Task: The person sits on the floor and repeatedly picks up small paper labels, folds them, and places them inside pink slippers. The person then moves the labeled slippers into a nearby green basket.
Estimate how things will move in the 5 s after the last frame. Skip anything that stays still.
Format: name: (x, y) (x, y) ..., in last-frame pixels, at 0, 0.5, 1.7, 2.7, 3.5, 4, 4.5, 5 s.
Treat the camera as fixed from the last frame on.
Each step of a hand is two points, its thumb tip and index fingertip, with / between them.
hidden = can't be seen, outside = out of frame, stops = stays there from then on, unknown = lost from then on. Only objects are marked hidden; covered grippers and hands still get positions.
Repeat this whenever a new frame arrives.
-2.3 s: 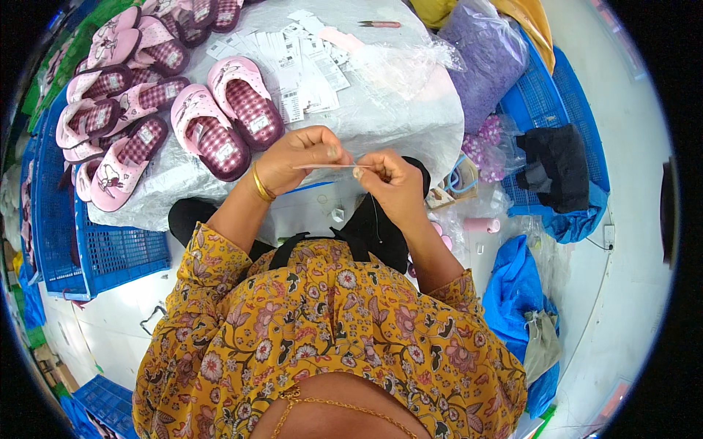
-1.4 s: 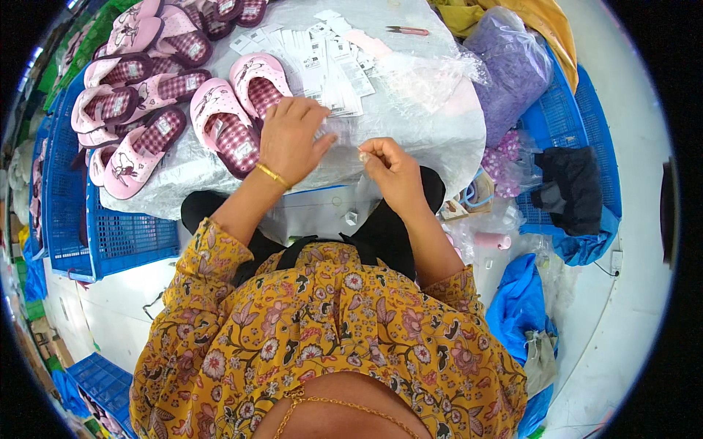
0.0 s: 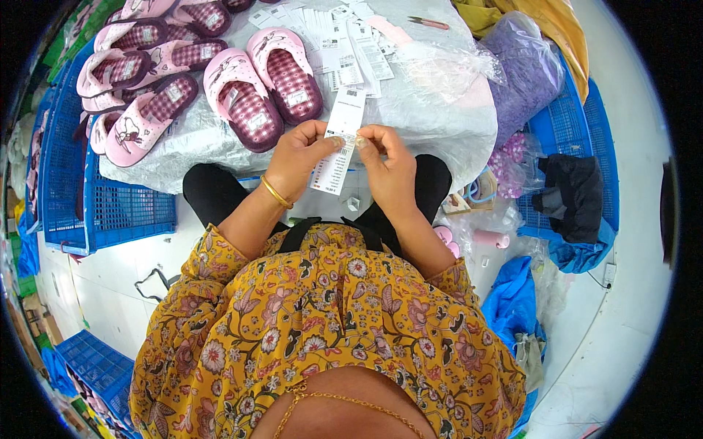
long white printed label: (338, 143) (338, 169) (342, 155) (346, 193) (381, 176) (380, 172) (384, 190) (351, 170)
white printed label: hidden hidden hidden hidden (369, 66) (367, 53) (363, 139) (356, 131)
left hand: (338, 144)/(340, 137) (347, 155)/(348, 147) (340, 142)/(339, 138) (345, 154)/(344, 155) (360, 60)/(350, 48) (349, 42)/(349, 36) (351, 116)/(358, 113) (358, 125)/(358, 119)
right hand: (360, 141)/(364, 135) (356, 147)/(358, 138) (361, 152)/(368, 134) (354, 163)/(357, 158) (387, 150)/(389, 148) (402, 140)/(404, 136) (371, 136)/(363, 126) (371, 137)/(374, 123)

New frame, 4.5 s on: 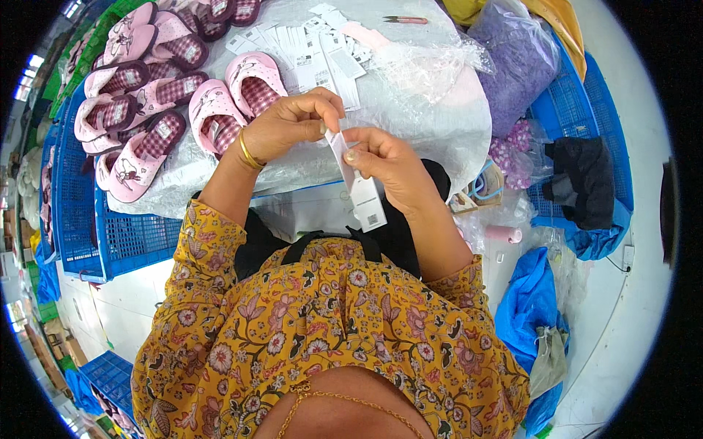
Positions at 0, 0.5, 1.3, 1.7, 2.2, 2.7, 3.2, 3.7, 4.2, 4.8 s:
long white printed label: (368, 206) (336, 188) (368, 190) (359, 176) (354, 172) (367, 170) (362, 170) (369, 167) (357, 174) (357, 172)
small white paper label: hidden hidden hidden hidden hidden (318, 17) (330, 28) (345, 96) (342, 111) (328, 77)
left hand: (327, 135)/(332, 132) (338, 142)/(337, 135) (341, 156)/(343, 147) (344, 147)/(341, 150) (318, 24)/(315, 21) (321, 18)/(307, 15) (326, 22)/(334, 28) (336, 81)/(342, 89) (337, 104)/(333, 103) (323, 78)/(323, 74)
right hand: (348, 153)/(341, 143) (350, 153)/(354, 137) (354, 154)/(354, 146) (352, 159)/(355, 155) (369, 156)/(372, 155) (381, 168)/(383, 168) (373, 162)/(374, 162) (368, 112)/(370, 107) (359, 120)/(365, 103) (347, 100)/(358, 82)

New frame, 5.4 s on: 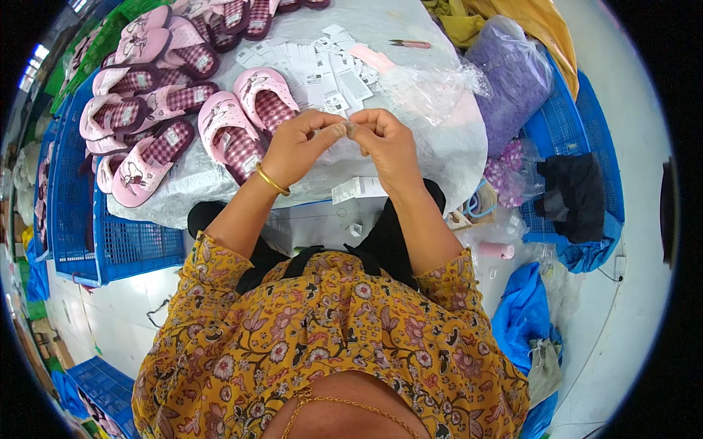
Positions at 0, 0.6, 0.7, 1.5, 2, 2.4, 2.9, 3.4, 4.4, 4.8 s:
pink slipper with plaid insole: (231, 134) (231, 134) (231, 134) (231, 134) (231, 134) (231, 134) (231, 134) (231, 134) (239, 158) (236, 159)
long white printed label: (358, 189) (311, 198) (304, 202) (312, 191) (312, 193) (309, 193) (308, 193) (309, 193) hidden hidden
small white paper label: (346, 128) (307, 160) hidden hidden hidden hidden hidden hidden hidden hidden
left hand: (337, 130)/(340, 129) (301, 160)/(301, 158) (282, 160)/(282, 155) (103, 392)/(98, 401) (263, 110)/(263, 104) (262, 121)/(265, 116) (263, 124)/(268, 117) (262, 120)/(265, 115) (245, 141)/(252, 129) (247, 140)/(253, 128)
right hand: (347, 130)/(350, 124) (313, 167)/(313, 158) (304, 163)/(305, 157) (284, 116)/(286, 110) (285, 124)/(294, 109) (284, 135)/(288, 117) (282, 134)/(286, 118) (276, 127)/(282, 114) (267, 144)/(267, 129) (269, 145)/(267, 127)

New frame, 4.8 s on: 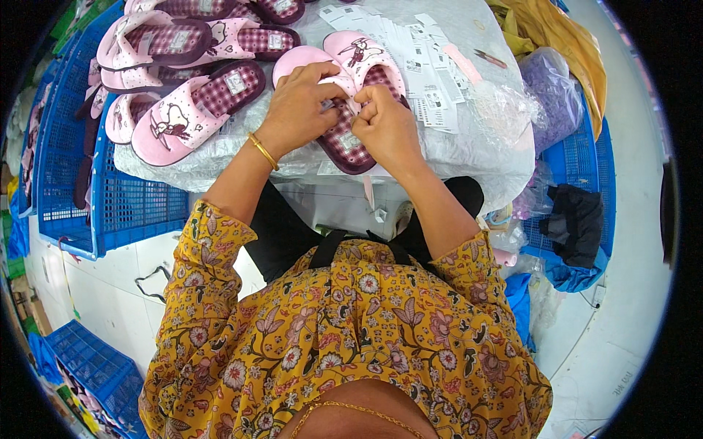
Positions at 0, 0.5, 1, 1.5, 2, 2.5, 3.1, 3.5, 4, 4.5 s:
pink slipper with plaid insole: (335, 132) (338, 134) (313, 89) stops
pink paper tag: (369, 194) (368, 192) (366, 192) (375, 171) (415, 134) (405, 157) (397, 148) (392, 146) (392, 144) (368, 144)
long white printed label: hidden hidden (338, 171) (365, 153) (392, 136) (387, 158) (415, 157) (411, 157) (405, 153) (398, 149)
left hand: (332, 109)/(341, 97) (338, 105)/(341, 96) (328, 84)/(324, 82) (330, 85)/(326, 82) (349, 98)/(350, 92) (342, 75)/(346, 80) (371, 103)/(371, 103) (376, 111)/(378, 108) (375, 109)/(378, 106) (377, 115)/(379, 107)
right hand: (358, 122)/(361, 102) (355, 114)/(362, 99) (370, 167)/(388, 147) (374, 176)/(383, 169) (406, 112)/(404, 96) (392, 130)/(389, 121) (397, 122)/(403, 117) (393, 117)/(399, 112) (390, 115)/(393, 107) (390, 118)/(392, 110)

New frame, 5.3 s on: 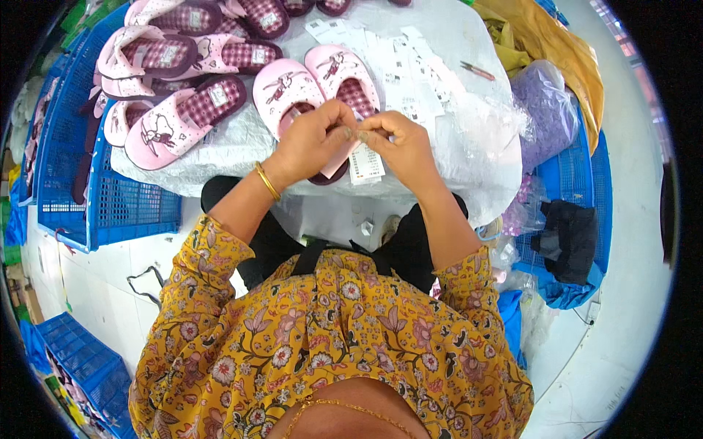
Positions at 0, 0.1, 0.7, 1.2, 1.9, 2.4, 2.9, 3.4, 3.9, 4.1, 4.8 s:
pink slipper with plaid insole: (288, 101) (288, 101) (296, 114) outside hidden hidden hidden hidden hidden hidden hidden
pink slipper with plaid insole: (346, 82) (346, 82) (342, 71) outside hidden hidden hidden hidden hidden hidden hidden
pink slipper with plaid insole: (146, 54) (146, 54) (146, 54) (146, 54) (146, 54) (146, 54) (151, 61) (155, 44) (282, 102) (294, 121) (284, 97)
pink slipper with plaid insole: (174, 16) (174, 16) (174, 16) (174, 16) (174, 16) (174, 16) (181, 17) (179, 21) (321, 87) (332, 97) (350, 92)
pink paper tag: (338, 159) (335, 164) (325, 153) (444, 75) hidden hidden hidden hidden hidden hidden hidden
left hand: (348, 133)/(349, 127) (351, 132)/(351, 125) (268, 109)/(264, 107) (266, 124)/(263, 120) (272, 137)/(268, 131) (277, 137)/(272, 130) (160, 28)/(152, 5) (139, 22)/(148, 11) (292, 62)/(301, 60) (304, 82)/(334, 71) (305, 126)/(334, 81)
right hand: (362, 137)/(363, 130) (362, 137)/(363, 131) (316, 120)/(326, 81) outside outside outside outside (365, 31)/(367, 25) (422, 93)/(423, 87) (423, 96)/(424, 87) (444, 79)/(443, 80)

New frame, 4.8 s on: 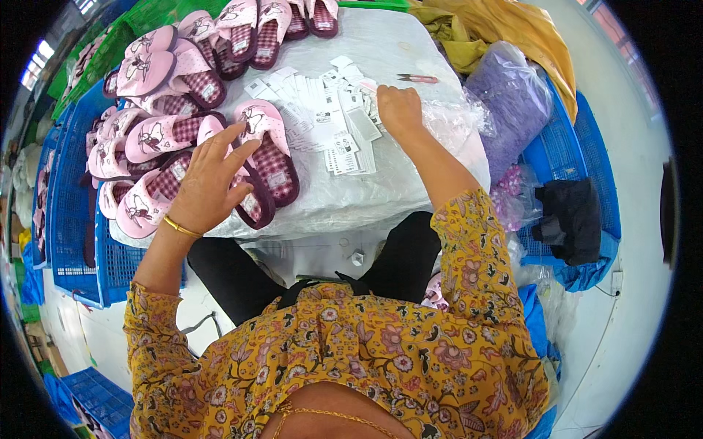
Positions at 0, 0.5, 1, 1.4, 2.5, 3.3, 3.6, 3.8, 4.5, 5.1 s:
pink paper tag: (371, 88) (376, 96) (324, 212) (376, 136) (423, 152) (422, 152) (423, 154) (425, 173) (418, 179) (363, 243)
left hand: (243, 186)/(254, 143) (276, 177)/(282, 141) (340, 178)/(346, 178) (376, 117)/(371, 121) (424, 133)/(422, 136) (422, 134)/(418, 138) (416, 133)/(414, 135) (410, 149)/(409, 147) (398, 155)/(395, 151) (372, 220)/(375, 217)
right hand: (383, 98)/(383, 100) (386, 87)/(386, 88) (349, 207)/(351, 197) (408, 191)/(403, 181) (387, 201)/(394, 196) (364, 253)/(361, 248) (416, 215)/(418, 204) (437, 192)/(444, 179) (407, 199)/(404, 187) (389, 226)/(389, 216)

